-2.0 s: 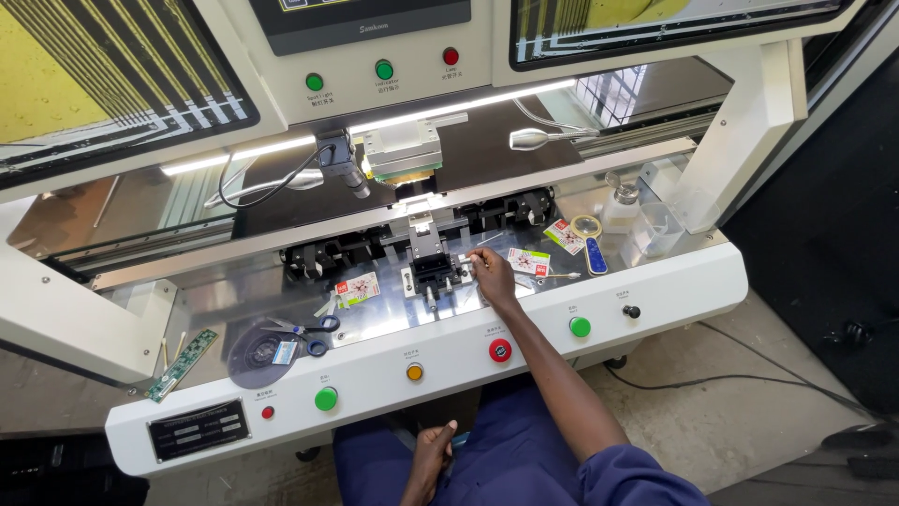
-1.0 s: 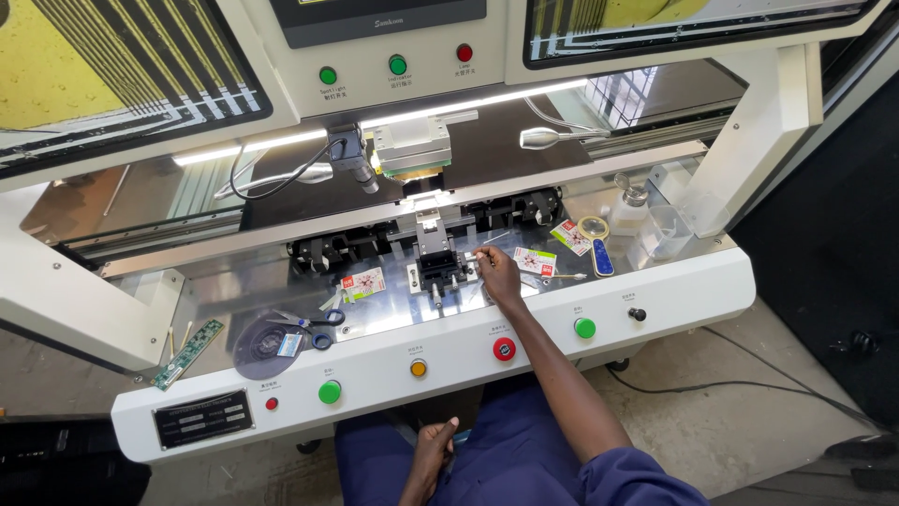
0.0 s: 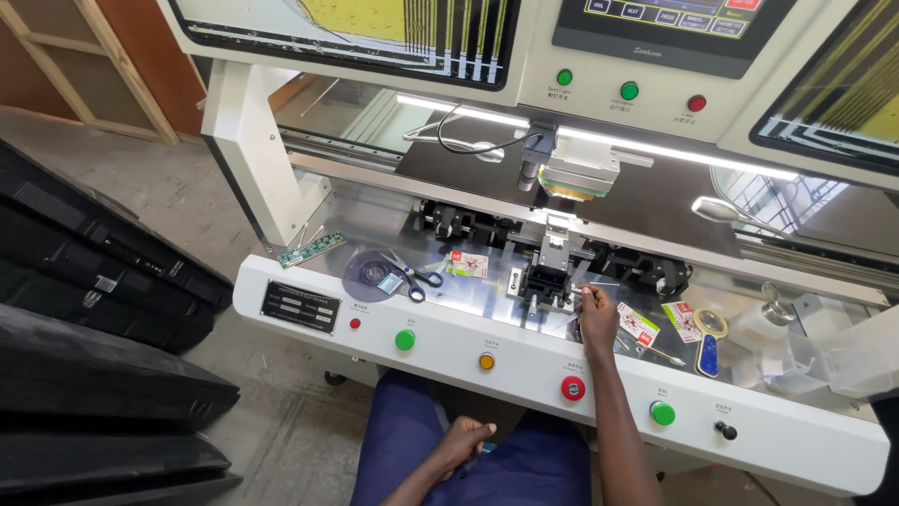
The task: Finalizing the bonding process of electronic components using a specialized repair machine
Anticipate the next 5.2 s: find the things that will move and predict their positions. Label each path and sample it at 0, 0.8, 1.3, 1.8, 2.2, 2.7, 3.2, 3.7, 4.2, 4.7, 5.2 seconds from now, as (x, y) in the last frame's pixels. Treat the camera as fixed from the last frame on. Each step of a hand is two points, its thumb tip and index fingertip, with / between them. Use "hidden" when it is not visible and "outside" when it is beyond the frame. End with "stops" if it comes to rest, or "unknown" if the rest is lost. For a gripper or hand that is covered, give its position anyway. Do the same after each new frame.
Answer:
small metal tool with blue end: (486, 447) (485, 446) hidden hidden hidden (486, 449) (487, 450) (487, 451) (485, 451) (486, 449) (476, 368)
left hand: (497, 424)/(478, 449) (496, 424)/(476, 449) (496, 427)/(476, 450) (496, 425)/(476, 449) (496, 425)/(475, 447) (497, 426)/(477, 452) (498, 426)/(478, 453) (499, 426)/(479, 452) (498, 425)/(478, 452) (499, 424)/(483, 454) (489, 369)/(480, 366)

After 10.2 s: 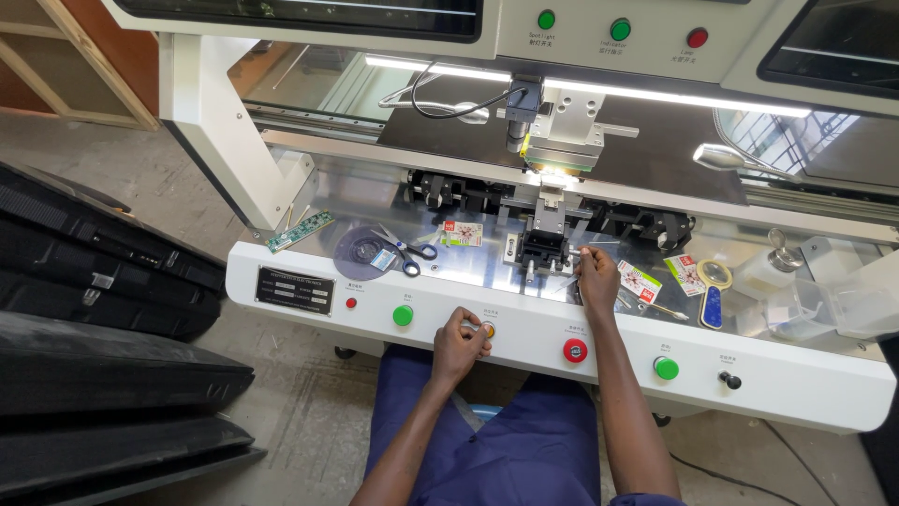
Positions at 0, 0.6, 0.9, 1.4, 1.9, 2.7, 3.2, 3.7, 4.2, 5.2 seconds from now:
small metal tool with blue end: (471, 327) (471, 328) (473, 328) (473, 329) (473, 330) (474, 332) (475, 332) (485, 377) (494, 416) (494, 419)
left hand: (486, 329)/(481, 327) (487, 330)/(480, 328) (489, 331)/(482, 329) (490, 331)/(483, 330) (491, 332)/(483, 330) (490, 333)/(483, 331) (492, 332)/(482, 333) (495, 390)/(486, 407) (500, 406)/(495, 413) (501, 407)/(495, 414)

